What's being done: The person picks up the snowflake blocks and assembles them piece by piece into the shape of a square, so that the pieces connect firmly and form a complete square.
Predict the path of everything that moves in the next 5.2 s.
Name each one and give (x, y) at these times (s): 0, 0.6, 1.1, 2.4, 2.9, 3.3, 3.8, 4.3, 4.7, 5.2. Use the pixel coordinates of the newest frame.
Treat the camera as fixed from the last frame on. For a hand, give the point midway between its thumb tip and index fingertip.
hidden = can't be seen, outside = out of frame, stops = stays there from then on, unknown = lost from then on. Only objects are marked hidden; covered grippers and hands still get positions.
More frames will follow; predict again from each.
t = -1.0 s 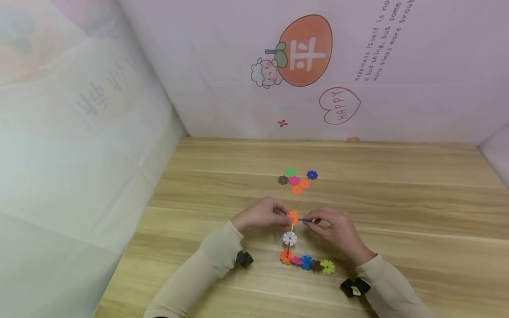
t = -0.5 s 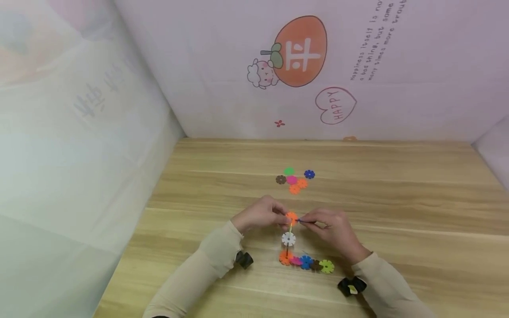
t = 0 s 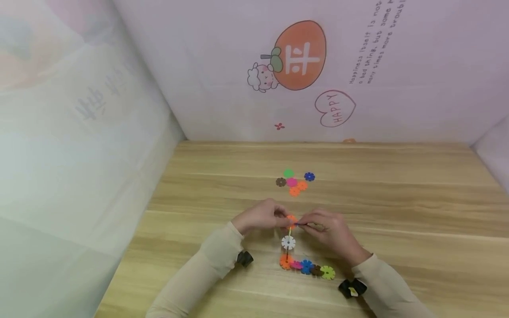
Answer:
dark blue snowflake block: (309, 177) (309, 177) (309, 177) (310, 179) (317, 191) (311, 217) (311, 230) (308, 233) stops
left hand: (298, 226) (306, 228) (305, 231) (302, 232) (304, 232) (305, 232) (306, 233) (308, 234) (308, 237) (310, 232)
right hand: (305, 227) (308, 222) (316, 192) (314, 178) (321, 193) (318, 217) (317, 230) (314, 234) stops

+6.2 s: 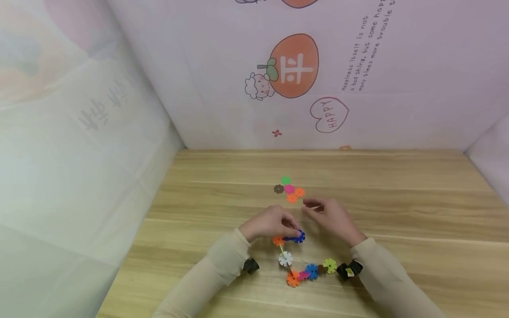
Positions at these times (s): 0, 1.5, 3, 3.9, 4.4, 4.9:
orange snowflake block: (299, 193) (308, 202) (316, 231) (310, 233) (309, 231) (303, 229)
right hand: (308, 206) (311, 202) (319, 234) (315, 236) (313, 234) (311, 230)

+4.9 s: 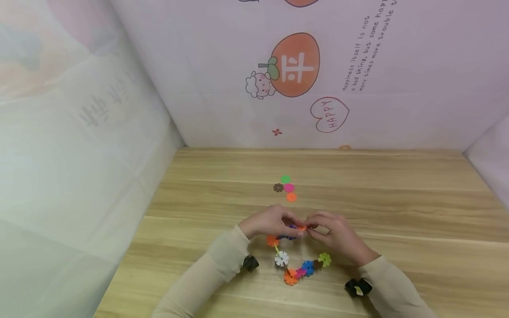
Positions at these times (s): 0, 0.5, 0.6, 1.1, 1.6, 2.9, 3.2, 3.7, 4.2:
orange snowflake block: (292, 197) (292, 197) (292, 197) (292, 197) (290, 198) (315, 217) (313, 224) (307, 225) (305, 227)
right hand: (310, 229) (308, 209) (306, 206) (299, 203) (296, 198) (319, 216) (316, 220) (311, 224) (308, 226)

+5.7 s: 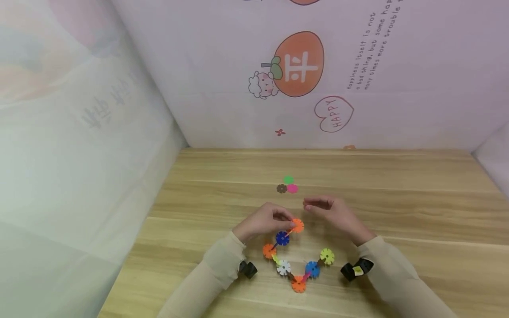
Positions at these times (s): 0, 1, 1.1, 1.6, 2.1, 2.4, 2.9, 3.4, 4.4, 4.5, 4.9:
multicolored snowflake block assembly: (292, 267) (283, 264) (282, 264) (284, 264) (296, 265) (304, 260) (305, 260) (304, 261) (307, 263) stops
dark blue snowflake block: (275, 245) (264, 251) (263, 251) (266, 252) (277, 251) (284, 252) (284, 253) (284, 254) (286, 256) stops
dark blue snowflake block: (282, 238) (268, 241) (268, 241) (270, 242) (279, 241) (284, 241) (285, 242) (284, 242) (286, 245) stops
orange snowflake block: (290, 232) (272, 232) (272, 232) (274, 233) (282, 232) (284, 231) (285, 232) (285, 232) (287, 234) stops
orange snowflake block: (297, 226) (276, 224) (275, 224) (279, 225) (285, 223) stops
pink snowflake block: (293, 188) (291, 187) (291, 187) (296, 192) (312, 202) (314, 208) (311, 215) (301, 222) (296, 224) stops
left hand: (300, 225) (279, 226) (278, 226) (281, 226) (288, 226) (288, 225) (290, 225) (290, 225) (290, 227) (290, 227) (295, 226)
right hand: (309, 204) (296, 187) (295, 186) (300, 190) (316, 202) (318, 211) (316, 220) (306, 226) (301, 229) stops

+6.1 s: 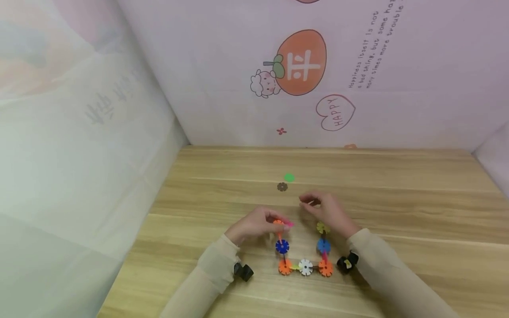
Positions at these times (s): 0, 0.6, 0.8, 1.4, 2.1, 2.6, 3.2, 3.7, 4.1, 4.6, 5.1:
orange snowflake block: (281, 237) (279, 240) (277, 240) (271, 240) (275, 236) (280, 232) (280, 231) (279, 233) (279, 235) (278, 233) (275, 240)
orange snowflake block: (278, 225) (276, 228) (274, 229) (268, 228) (275, 224) (281, 221) (280, 220) (280, 221) (280, 223) (279, 222) (275, 232)
green snowflake block: (289, 178) (289, 178) (289, 178) (288, 177) (301, 186) (307, 208) (304, 219) (300, 224) (298, 226) (296, 224) (294, 225)
left hand: (295, 227) (293, 230) (291, 230) (285, 230) (291, 226) (300, 225) stops
right hand: (304, 203) (302, 183) (301, 181) (294, 177) (306, 188) (313, 211) (310, 222) (307, 226) (305, 228) (302, 226) (298, 226)

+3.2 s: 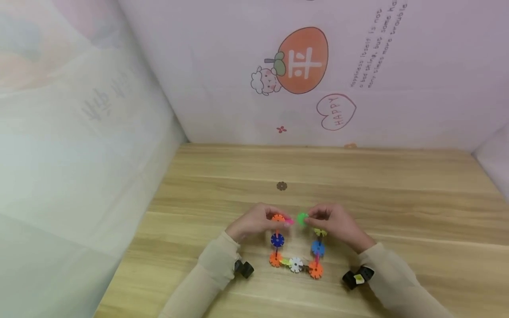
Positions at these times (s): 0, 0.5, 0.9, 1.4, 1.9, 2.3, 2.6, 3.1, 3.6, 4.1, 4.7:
dark blue snowflake block: (277, 251) (276, 251) (276, 253) (275, 252) (275, 259) (273, 260) (273, 263) (273, 265) (271, 264) (272, 263) (275, 257)
dark blue snowflake block: (278, 240) (277, 241) (277, 242) (276, 241) (274, 248) (271, 250) (271, 252) (268, 254) (267, 254) (268, 252) (273, 247)
orange snowflake block: (278, 231) (277, 232) (277, 234) (276, 232) (273, 239) (268, 240) (267, 242) (264, 245) (263, 246) (265, 244) (272, 237)
orange snowflake block: (278, 219) (278, 220) (278, 222) (277, 221) (273, 231) (267, 232) (265, 234) (261, 237) (259, 238) (262, 235) (272, 230)
pink snowflake block: (289, 221) (288, 222) (287, 224) (287, 222) hidden hidden hidden (270, 232) (268, 232) (271, 230) hidden
green snowflake block: (302, 218) (298, 223) (296, 226) (295, 223) (292, 224) (285, 226) (283, 227) (278, 227) (276, 227) (280, 226) (291, 225)
brown snowflake block: (282, 185) (282, 185) (282, 185) (282, 185) (282, 185) (282, 185) (282, 185) (282, 185) (281, 185) (290, 192) (310, 206)
left hand: (296, 224) (296, 224) (296, 226) (295, 225) (297, 225) (289, 226) (287, 227) (281, 228) (278, 228) (282, 226) (294, 224)
right hand: (308, 222) (305, 226) (303, 228) (300, 225) (296, 226) (301, 210) (300, 200) (288, 187) (284, 185) (293, 194) (314, 209)

